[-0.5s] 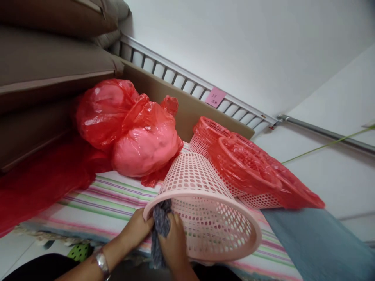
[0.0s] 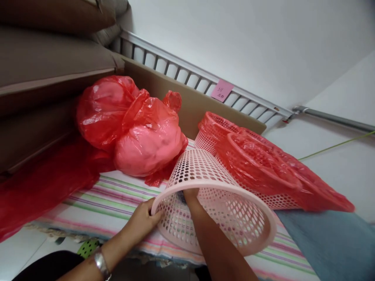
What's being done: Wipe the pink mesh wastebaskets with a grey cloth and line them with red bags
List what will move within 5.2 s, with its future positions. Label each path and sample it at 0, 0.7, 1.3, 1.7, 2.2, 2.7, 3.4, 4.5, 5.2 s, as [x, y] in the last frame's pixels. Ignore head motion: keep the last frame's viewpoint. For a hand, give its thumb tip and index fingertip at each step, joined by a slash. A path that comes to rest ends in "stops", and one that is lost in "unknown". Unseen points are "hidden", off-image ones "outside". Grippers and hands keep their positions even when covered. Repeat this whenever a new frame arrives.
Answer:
grey cloth: [182, 197] [173, 221] [180, 197] [168, 237] [180, 194] [169, 222] [180, 195] [192, 220] outside
left hand: [164, 212]/[167, 209] [165, 217]/[167, 223] [164, 214]/[162, 224] [168, 216]/[169, 223] [167, 211]/[168, 212] [167, 213]/[166, 223] [163, 206]/[163, 206] [151, 215]/[146, 194] outside
right hand: [186, 176]/[187, 174] [178, 215]/[176, 202] [182, 177]/[185, 173] [174, 237]/[172, 221] [187, 174]/[188, 170] [176, 223]/[176, 209] [186, 175]/[187, 171] [216, 206]/[207, 197] [249, 269]/[234, 242]

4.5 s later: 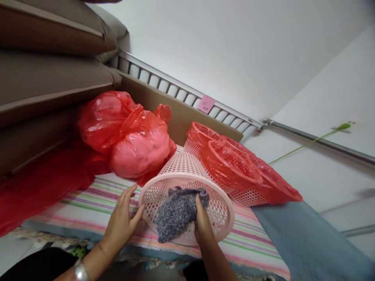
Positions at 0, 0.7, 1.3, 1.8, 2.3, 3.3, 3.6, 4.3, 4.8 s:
grey cloth: [178, 212] [199, 277] outside [179, 280] outside outside outside outside [176, 262]
left hand: [143, 206]/[139, 190] [189, 252]/[180, 259] outside [220, 262]/[204, 235] [211, 272]/[198, 246] outside [121, 272]/[124, 256] [125, 239]/[118, 242] outside/[190, 258]
right hand: [197, 198]/[191, 193] [214, 236]/[208, 222] [220, 241]/[217, 234] [204, 256]/[183, 261] [205, 256]/[184, 242] [235, 265]/[223, 246] outside/[223, 253] [237, 256]/[227, 250] [195, 257]/[187, 243]

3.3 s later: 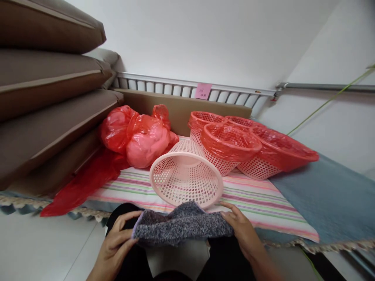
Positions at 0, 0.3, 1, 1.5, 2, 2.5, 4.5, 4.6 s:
grey cloth: [183, 225] [174, 224] [175, 230] [170, 204] [190, 237] [180, 186] hidden [171, 178]
left hand: [137, 231]/[143, 231] [135, 204]/[137, 200] [134, 190]/[132, 193] [178, 219]/[180, 203] [174, 231]/[179, 209] [177, 174]/[176, 163] [159, 177]/[164, 165] [148, 172]/[146, 159]
right hand: [221, 209]/[218, 203] [218, 216]/[213, 204] [215, 199]/[212, 199] [181, 199]/[179, 195] [191, 218]/[187, 212] [191, 174]/[194, 166] unknown

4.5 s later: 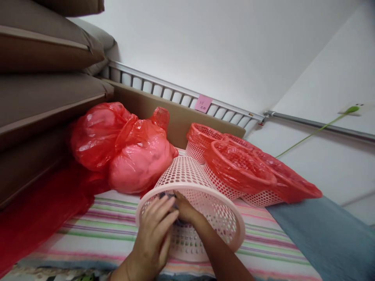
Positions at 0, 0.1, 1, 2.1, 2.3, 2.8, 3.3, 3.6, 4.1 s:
unlined pink mesh wastebasket: [189, 208] [189, 208] [196, 211] [195, 210] [194, 211] [199, 213] [195, 205] [195, 206] [198, 208]
grey cloth: hidden [168, 209] [174, 206] [172, 209] [170, 207] [172, 218] [178, 200] [173, 226] hidden
left hand: [165, 227]/[179, 213] [149, 222]/[153, 206] [144, 203]/[142, 186] [150, 204]/[150, 190] [150, 205]/[152, 193] [155, 217]/[162, 199] [157, 209]/[159, 199] [158, 211]/[162, 199] [159, 217]/[165, 198]

